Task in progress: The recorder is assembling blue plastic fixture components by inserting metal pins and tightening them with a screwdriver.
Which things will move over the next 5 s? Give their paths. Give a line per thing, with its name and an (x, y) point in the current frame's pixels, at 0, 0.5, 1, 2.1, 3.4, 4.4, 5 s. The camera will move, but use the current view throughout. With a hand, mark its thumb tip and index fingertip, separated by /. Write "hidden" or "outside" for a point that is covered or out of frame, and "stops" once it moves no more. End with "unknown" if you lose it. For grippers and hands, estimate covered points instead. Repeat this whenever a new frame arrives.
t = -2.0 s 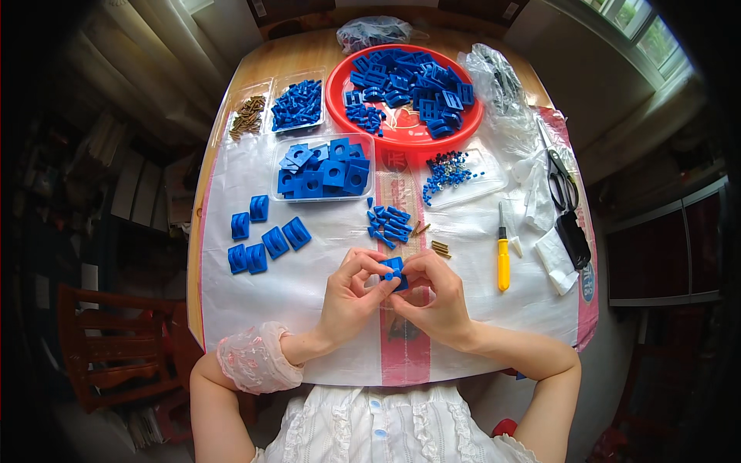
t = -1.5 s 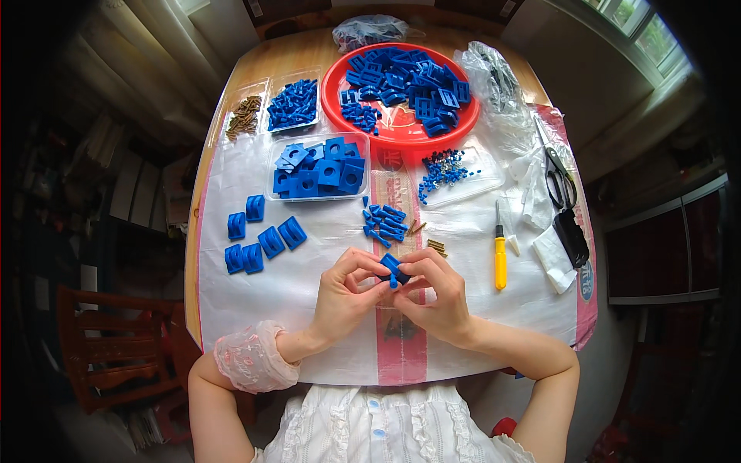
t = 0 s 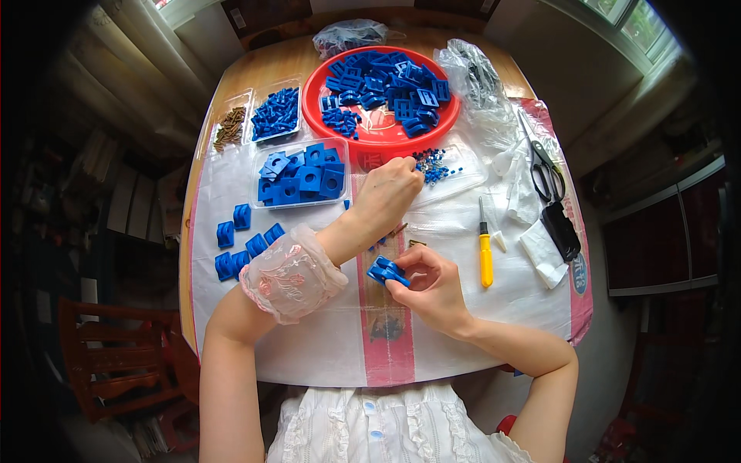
blue plastic fixture with lever: (388, 273) (411, 241) (408, 245) (402, 257) (385, 267) (378, 273) (373, 259)
yellow-handled screwdriver: (485, 247) (485, 247) (485, 247) (485, 247) (485, 247) (485, 247) (495, 234)
tiny screw: hidden (399, 205) (386, 270) (397, 267) hidden hidden hidden
left hand: (411, 187)/(409, 186) (398, 196)/(393, 188) (382, 269)/(379, 265) (386, 267)/(380, 251) (369, 266)/(389, 266) (363, 271)/(385, 269) (359, 261)/(378, 257)
right hand: (391, 284)/(395, 268) (412, 252)/(419, 237) (413, 251)/(418, 242) (402, 267)/(408, 255) (399, 278)/(398, 269) (463, 236)/(478, 232) (495, 248)/(509, 243)

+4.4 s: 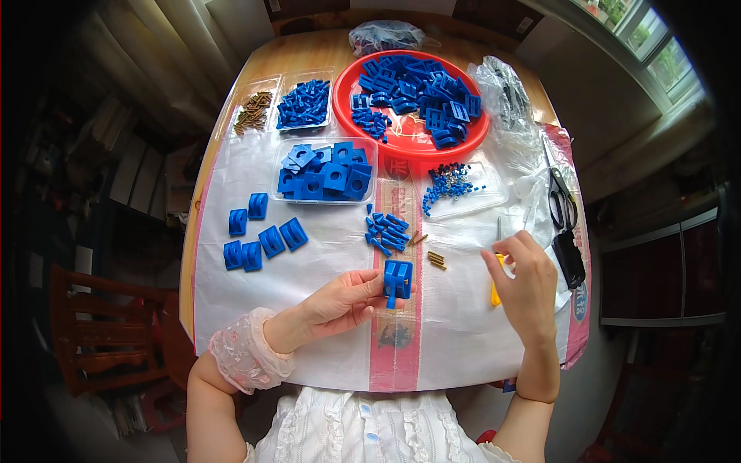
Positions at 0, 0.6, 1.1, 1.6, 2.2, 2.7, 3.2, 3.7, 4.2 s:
blue plastic fixture with lever: (397, 280) (394, 266) (383, 254) (383, 256) (387, 262) (388, 263) (387, 261) (386, 259) (390, 264)
yellow-handled screwdriver: (499, 263) (513, 257) (448, 279) (468, 275) (461, 273) (460, 273) (457, 274) (456, 274) (459, 283)
left hand: (383, 277)/(403, 276) (380, 265)/(399, 264) (369, 253)/(388, 253) (370, 253)/(390, 254) (371, 256)/(391, 259) (372, 256)/(391, 258) (371, 254)/(389, 256) (371, 254)/(388, 255) (375, 259)/(391, 258)
right hand: (485, 255)/(500, 253) (511, 270)/(526, 267) (448, 291)/(463, 270) (466, 283)/(484, 266) (462, 281)/(478, 268) (460, 282)/(478, 269) (461, 285)/(475, 267) (464, 290)/(467, 268) (460, 294)/(470, 278)

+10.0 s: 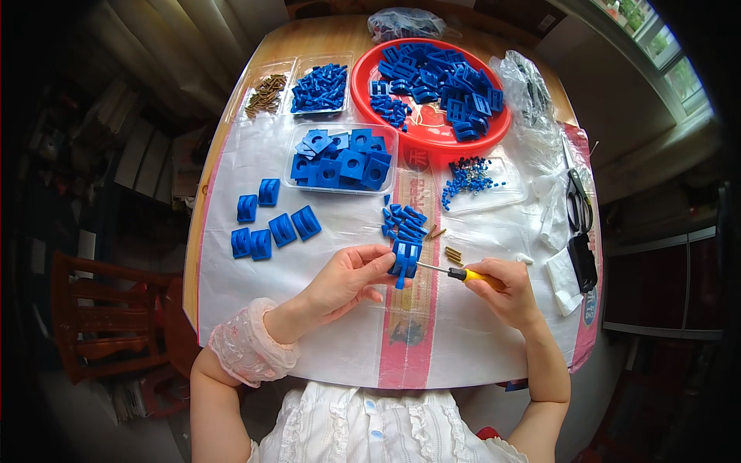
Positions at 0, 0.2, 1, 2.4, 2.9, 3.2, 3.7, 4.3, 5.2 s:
blue plastic fixture with lever: (405, 260) (406, 261) (406, 259) (406, 259) (406, 263) (407, 264) (406, 264) (405, 257) (429, 299)
yellow-handled screwdriver: (469, 275) (470, 280) (469, 275) (469, 274) (470, 276) (469, 279) (467, 283) (489, 278) (461, 324)
left hand: (390, 256)/(405, 254) (391, 257)/(406, 255) (391, 254)/(406, 252) (390, 255)/(404, 254) (392, 259)/(405, 260) (393, 261)/(405, 261) (394, 261)/(403, 262) (391, 248)/(411, 251) (421, 299)/(438, 278)
right hand: (466, 285)/(469, 274) (464, 289)/(469, 276) (464, 286)/(473, 272) (465, 286)/(469, 267) (467, 287)/(471, 274) (467, 287)/(469, 279) (466, 290)/(464, 288) (465, 289)/(482, 278) (435, 313)/(436, 293)

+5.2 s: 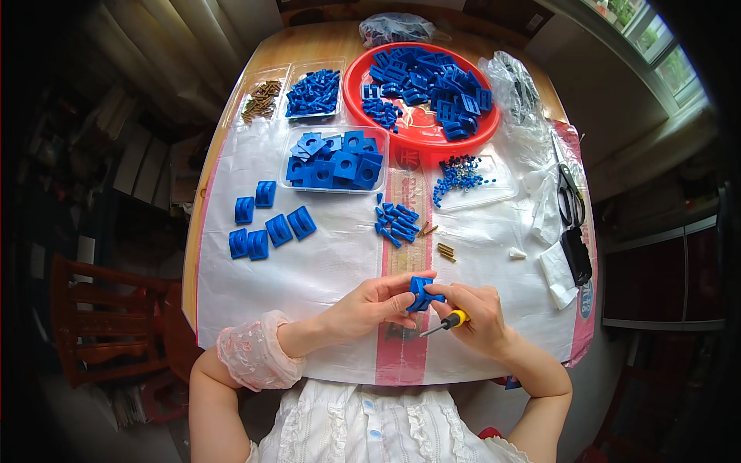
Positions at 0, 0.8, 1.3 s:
blue plastic fixture with lever: (423, 294) (417, 292) (380, 248)
yellow-handled screwdriver: (455, 318) (452, 310) (447, 279)
left hand: (415, 294)/(432, 274) (408, 284)/(430, 280) (364, 235)/(397, 234)
right hand: (430, 308)/(429, 288) (430, 309)/(436, 280) (446, 289)/(452, 271)

